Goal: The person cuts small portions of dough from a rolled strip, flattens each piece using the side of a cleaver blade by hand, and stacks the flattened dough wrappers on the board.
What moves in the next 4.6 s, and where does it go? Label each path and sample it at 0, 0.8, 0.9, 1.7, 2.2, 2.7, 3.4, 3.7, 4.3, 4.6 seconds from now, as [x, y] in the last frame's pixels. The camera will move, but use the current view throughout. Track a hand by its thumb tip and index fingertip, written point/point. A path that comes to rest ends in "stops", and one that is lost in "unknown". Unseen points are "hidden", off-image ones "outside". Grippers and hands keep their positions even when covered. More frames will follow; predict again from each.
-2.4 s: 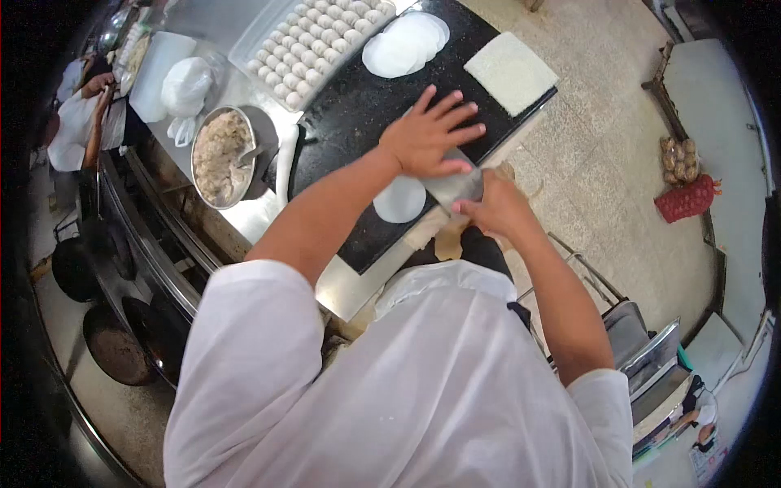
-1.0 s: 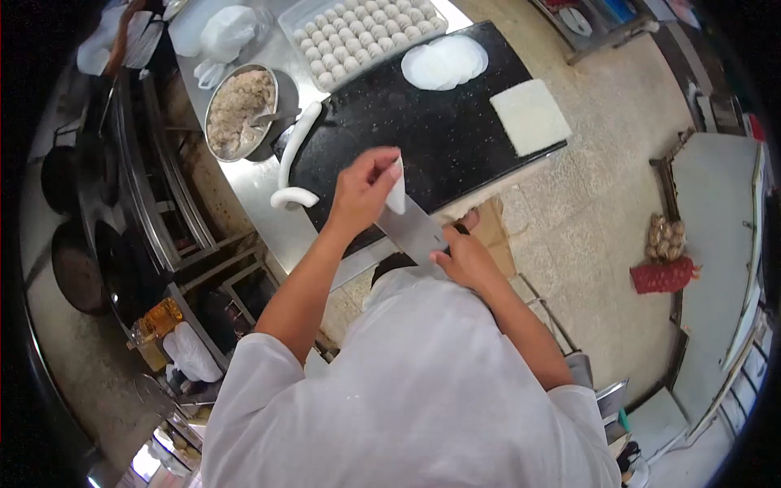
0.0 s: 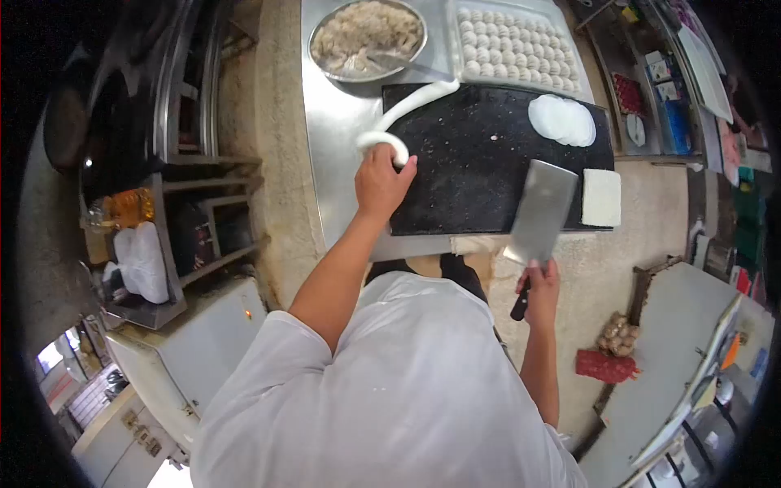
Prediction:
steel cleaver with black handle: [539, 220] [489, 257] [513, 270] [465, 249] [471, 245] [486, 240] [518, 224] [500, 246] [474, 280] [495, 192]
left hand: [415, 156]/[392, 153] [417, 210]/[403, 199] [451, 224]/[448, 201] [490, 246]/[520, 226] [479, 258]/[514, 251] [493, 257]/[522, 248] [539, 221]/[566, 208] [513, 253]/[545, 243] [498, 208]/[494, 189] [491, 190]/[497, 175]
right hand: [534, 254]/[533, 255] [509, 296]/[516, 293] [520, 315]/[523, 316] [472, 263]/[478, 260] [462, 269]/[479, 264] [471, 267]/[494, 263] [514, 240]/[531, 239] [485, 264]/[508, 259] [466, 319]/[483, 314] [495, 234]/[509, 232]

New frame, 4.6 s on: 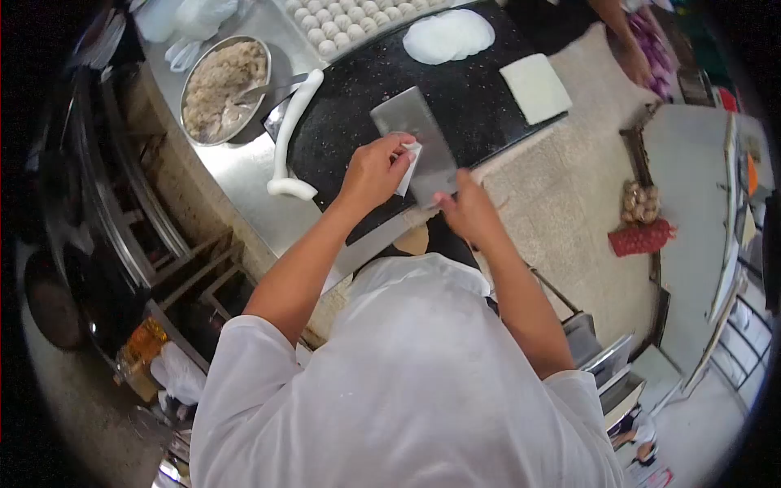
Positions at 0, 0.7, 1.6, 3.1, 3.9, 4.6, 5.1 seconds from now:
steel cleaver with black handle: [417, 149] [559, 112] [311, 228] [530, 113] [411, 217] [433, 167] [439, 169]
long rolled dough strip: [284, 134] [284, 134] [289, 150] [287, 134] stops
round white dough wrapper: [408, 168] [421, 43] hidden hidden hidden hidden hidden
left hand: [409, 152]/[407, 134] [398, 121]/[389, 106] [275, 219]/[259, 216] [444, 177]/[451, 137] [413, 234]/[447, 212] [450, 163]/[480, 133] [454, 165]/[483, 135]
right hand: [441, 189]/[456, 179] [555, 150]/[550, 152] [354, 255]/[359, 250] [533, 136]/[526, 145] [422, 232]/[450, 200] [436, 197]/[463, 185] [437, 202]/[465, 186]

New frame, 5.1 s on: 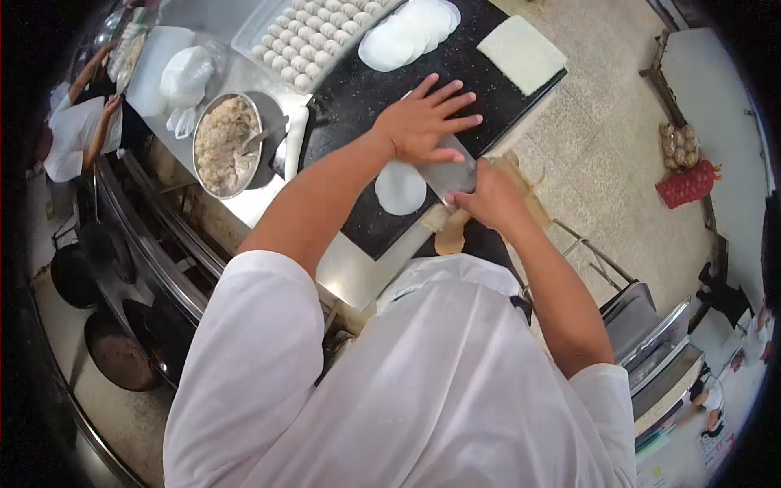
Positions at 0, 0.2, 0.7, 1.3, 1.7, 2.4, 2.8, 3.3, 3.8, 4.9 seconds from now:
steel cleaver with black handle: [444, 168] [443, 219] [432, 224] [464, 247] [403, 169] [514, 163] [509, 160] [452, 145] [464, 153] [449, 139]
stack of overlapping dough wrappers: [409, 34] [409, 34] [409, 34] [409, 34] [409, 34] [409, 34] [409, 34] [409, 34] [409, 34] [428, 41]
round white dough wrapper: [400, 188] [400, 188] [400, 188] [387, 211] [395, 197] [407, 63] [391, 55] [390, 32] [369, 61] hidden
left hand: [458, 161]/[479, 122] [457, 228]/[481, 193] [446, 220]/[465, 179] [425, 182]/[406, 172] [396, 185]/[391, 167] [392, 33]/[376, 11] [385, 27]/[370, 6] [391, 15]/outside [336, 59]/[325, 47] [434, 4]/[435, 1]
right hand: [450, 203]/[477, 178] [452, 247]/[473, 222] [441, 250]/[461, 215] [479, 279]/[497, 261] [447, 204]/[457, 185] [546, 195]/[551, 183] [540, 192]/[547, 183] [501, 167]/[499, 147] [505, 179]/[506, 161] [489, 159]/[500, 147]

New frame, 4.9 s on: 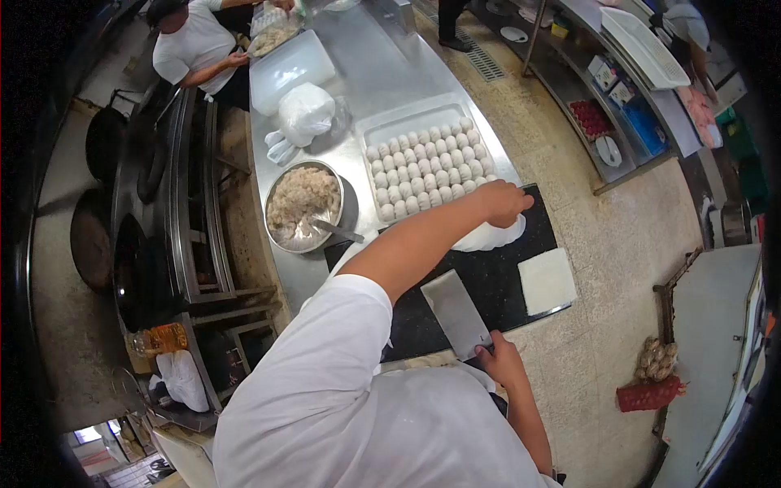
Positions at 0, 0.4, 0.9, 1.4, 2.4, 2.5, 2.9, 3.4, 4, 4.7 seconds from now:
steel cleaver with black handle: [459, 317] [458, 317] [459, 316] [458, 322] [320, 346] [310, 343] [310, 335] [403, 364] [474, 372] [440, 373]
long rolled dough strip: [349, 254] [349, 254] [349, 254] [349, 254] [338, 277] [339, 275] stops
stack of overlapping dough wrappers: [491, 234] [482, 236] [384, 122] [270, 84] hidden hidden hidden hidden hidden hidden
round white dough wrapper: hidden hidden hidden hidden hidden hidden [307, 315] [323, 332] [400, 334] [400, 334]
left hand: [513, 210]/[515, 206] [508, 221]/[516, 217] [358, 77]/[349, 48] [215, 111]/[218, 97] [299, 318]/[291, 310] [299, 319]/[293, 311] [301, 322]/[298, 314] [332, 331]/[326, 333] [411, 308]/[413, 280] [318, 327]/[317, 306]
right hand: [477, 346]/[489, 340] [476, 346]/[489, 341] [476, 345]/[489, 339] [470, 354]/[479, 347] [343, 380]/[343, 368] [335, 377]/[335, 367] [339, 370]/[338, 363] [419, 401]/[423, 393] [470, 402]/[475, 396] [432, 406]/[437, 401]

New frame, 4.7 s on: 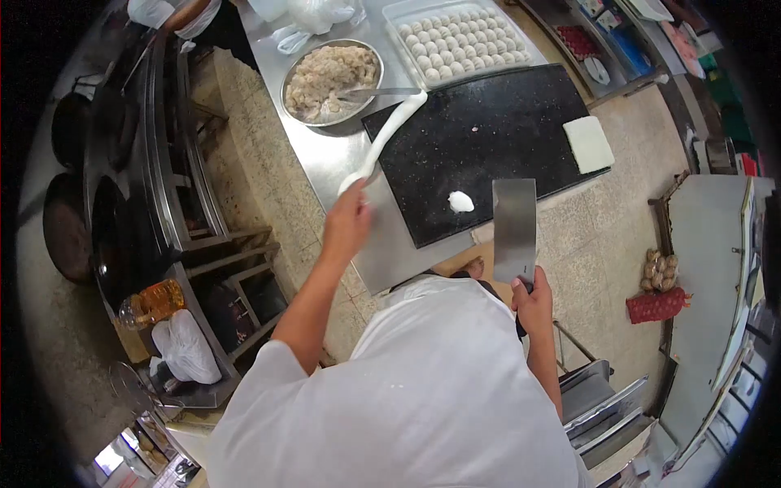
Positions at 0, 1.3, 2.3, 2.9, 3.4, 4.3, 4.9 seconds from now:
steel cleaver with black handle: [515, 237] [588, 159] [481, 215] [502, 199] [505, 205] [501, 204] [518, 202]
left hand: [365, 206]/[362, 178] [494, 230]/[510, 199] [494, 229]/[522, 211] [520, 196]/[544, 178] [520, 204]/[544, 182] [516, 198]/[541, 174] [538, 197]/[564, 170]
right hand: [513, 277]/[516, 271] [590, 177]/[583, 185] [485, 242]/[499, 238] [502, 220]/[517, 220] [500, 231]/[520, 221] [498, 223]/[515, 225] [518, 227]/[540, 215]

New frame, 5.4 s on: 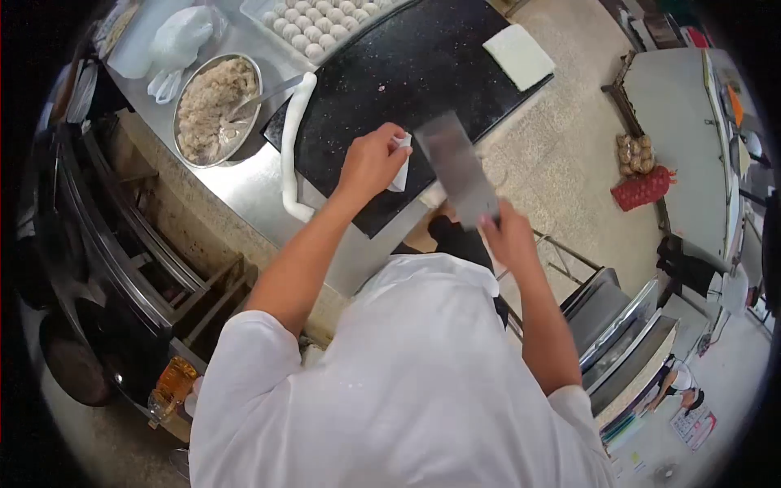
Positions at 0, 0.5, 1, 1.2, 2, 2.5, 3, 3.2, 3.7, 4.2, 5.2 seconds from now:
steel cleaver with black handle: [459, 173] [435, 185] [543, 150] [547, 143] [577, 126] [601, 137] [597, 131] [613, 104] [523, 99] [531, 143] [575, 107]
long rolled dough strip: [288, 146] [288, 146] [288, 146] [288, 146] [313, 87] [320, 91] [308, 115] [291, 142] [274, 162] [227, 174] [345, 113]
round white dough wrapper: [399, 165] [416, 134] [451, 3] stops
left hand: [418, 149]/[405, 139] [418, 107]/[418, 93] [456, 17]/outside [369, 63]/[337, 45] [343, 76]/[292, 68] [340, 88]/[297, 73] [308, 137]/[293, 124] [364, 177]/[365, 162] [309, 211]/[290, 224] [227, 173]/[207, 160] [436, 74]/[406, 45]
right hand: [479, 227]/[490, 214] [471, 214]/[475, 197] [552, 184]/[555, 184] [552, 176]/[554, 175] [576, 153]/[568, 168] [598, 155]/[587, 177] [593, 156]/[581, 176] [603, 138]/[592, 145] [531, 125]/[528, 132] [529, 181]/[525, 188] [578, 149]/[576, 154]

